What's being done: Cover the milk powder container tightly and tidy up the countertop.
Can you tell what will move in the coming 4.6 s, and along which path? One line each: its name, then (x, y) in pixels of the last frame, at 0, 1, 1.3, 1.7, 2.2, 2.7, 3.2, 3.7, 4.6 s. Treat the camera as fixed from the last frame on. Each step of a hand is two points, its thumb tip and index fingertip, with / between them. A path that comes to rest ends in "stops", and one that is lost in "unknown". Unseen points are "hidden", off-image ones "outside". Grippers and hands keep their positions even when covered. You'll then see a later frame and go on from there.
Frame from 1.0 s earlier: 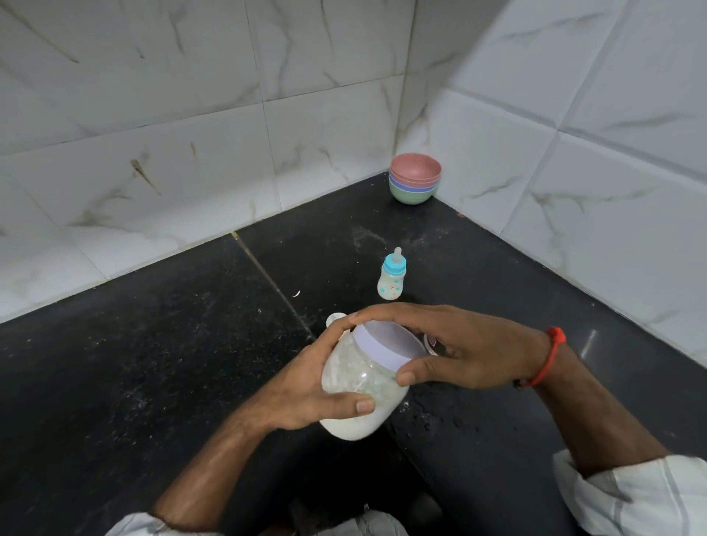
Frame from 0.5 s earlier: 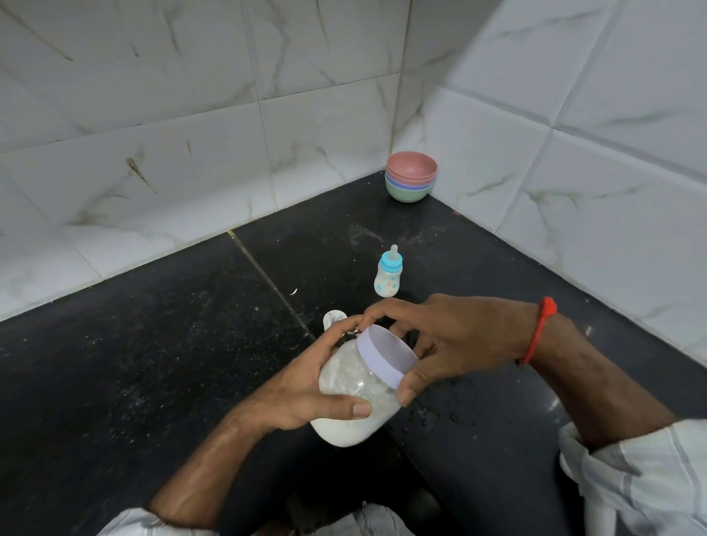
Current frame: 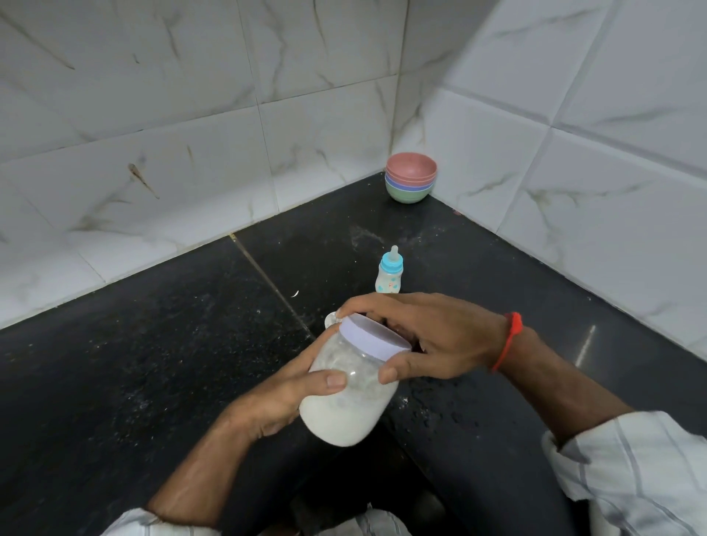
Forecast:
clear jar of milk powder: (347, 389) (343, 344) (335, 343) (340, 346) (325, 332) (329, 333) (329, 360) (335, 353) (286, 325)
lavender jar lid: (376, 336) (351, 306) (349, 326) (359, 327) (343, 310) (344, 307) (349, 330) (344, 322) (279, 310)
left hand: (364, 387)/(366, 329) (380, 372)/(337, 283) (365, 376)/(311, 272) (367, 378)/(325, 263) (353, 362)/(282, 259) (359, 364)/(292, 262) (354, 387)/(317, 274) (368, 380)/(326, 288) (309, 336)/(261, 307)
right hand: (367, 367)/(343, 305) (329, 302)/(343, 291) (365, 350)/(378, 358) (338, 328)/(335, 303) (339, 289)/(348, 257) (337, 318)/(335, 267) (328, 347)/(328, 303) (327, 318)/(351, 313) (445, 348)/(474, 311)

